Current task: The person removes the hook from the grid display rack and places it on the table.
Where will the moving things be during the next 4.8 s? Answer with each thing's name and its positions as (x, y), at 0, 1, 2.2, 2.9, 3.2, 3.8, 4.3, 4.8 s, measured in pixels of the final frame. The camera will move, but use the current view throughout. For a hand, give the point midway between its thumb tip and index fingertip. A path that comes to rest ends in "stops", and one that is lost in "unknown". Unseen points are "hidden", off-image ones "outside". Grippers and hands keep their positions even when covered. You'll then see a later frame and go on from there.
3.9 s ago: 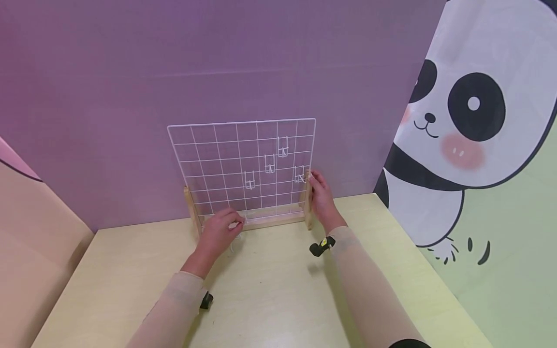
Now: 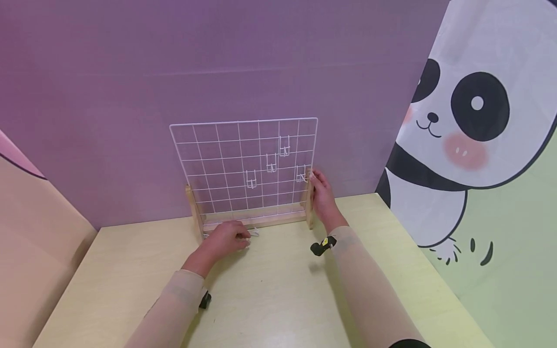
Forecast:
left hand: (243, 240) (241, 209) (248, 189) (247, 188) (247, 187) (246, 184) (244, 186) (247, 193)

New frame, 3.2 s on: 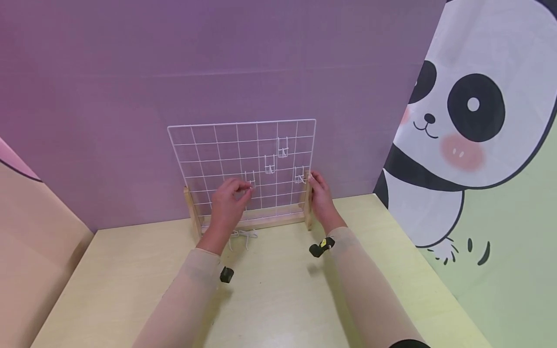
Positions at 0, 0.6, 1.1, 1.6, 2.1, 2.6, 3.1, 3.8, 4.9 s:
white wire hook: (250, 183) (249, 178) (250, 181) (254, 188) (256, 193) (259, 198) (263, 205) (265, 218) (265, 229)
left hand: (245, 188) (244, 185) (243, 188) (246, 195) (248, 199) (249, 204) (253, 211) (255, 219) (255, 228)

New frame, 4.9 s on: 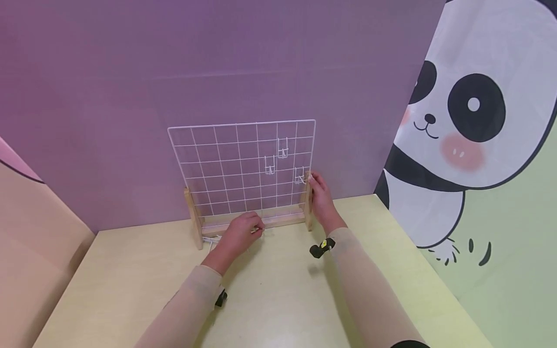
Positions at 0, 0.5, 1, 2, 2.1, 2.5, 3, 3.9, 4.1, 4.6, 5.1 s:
left hand: (255, 229) (255, 232) (255, 233) (258, 239) (258, 239) (258, 238) (258, 234) (260, 189) (261, 181) (266, 174) (267, 174)

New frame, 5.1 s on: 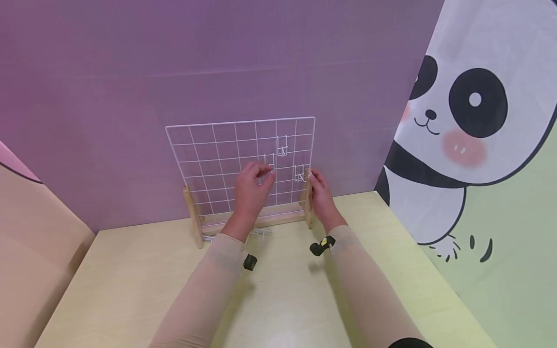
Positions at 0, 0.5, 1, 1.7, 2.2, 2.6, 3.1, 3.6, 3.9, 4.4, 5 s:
white wire hook: (269, 165) (269, 165) (269, 165) (268, 161) (269, 164) (270, 171) (272, 181) (274, 187) (276, 192) (277, 197) (279, 203)
left hand: (267, 172) (265, 171) (263, 169) (263, 166) (261, 169) (262, 175) (264, 186) (265, 192) (266, 196) (267, 201) (269, 207)

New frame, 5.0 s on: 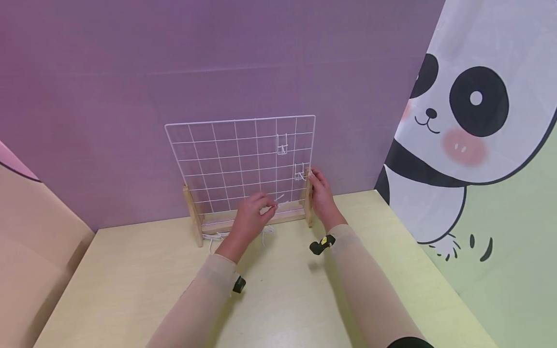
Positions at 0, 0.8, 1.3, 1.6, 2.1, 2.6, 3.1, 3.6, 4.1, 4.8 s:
white wire hook: (278, 202) (280, 210) (282, 214) (282, 215) (283, 220) (283, 225) stops
left hand: (269, 206) (270, 212) (270, 217) (271, 218) (271, 222) (273, 225) (272, 226) stops

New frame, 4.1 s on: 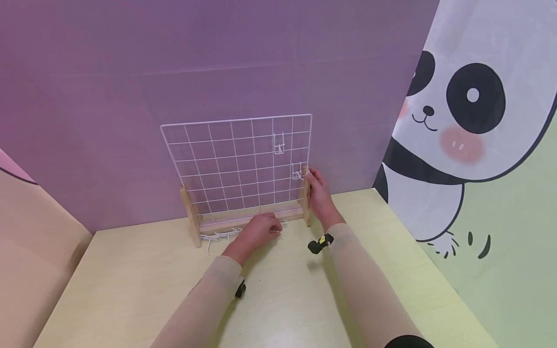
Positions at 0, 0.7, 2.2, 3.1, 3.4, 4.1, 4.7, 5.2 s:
left hand: (272, 231) (273, 229) (271, 205) (269, 171) (272, 159) (276, 153) (274, 152) (272, 148)

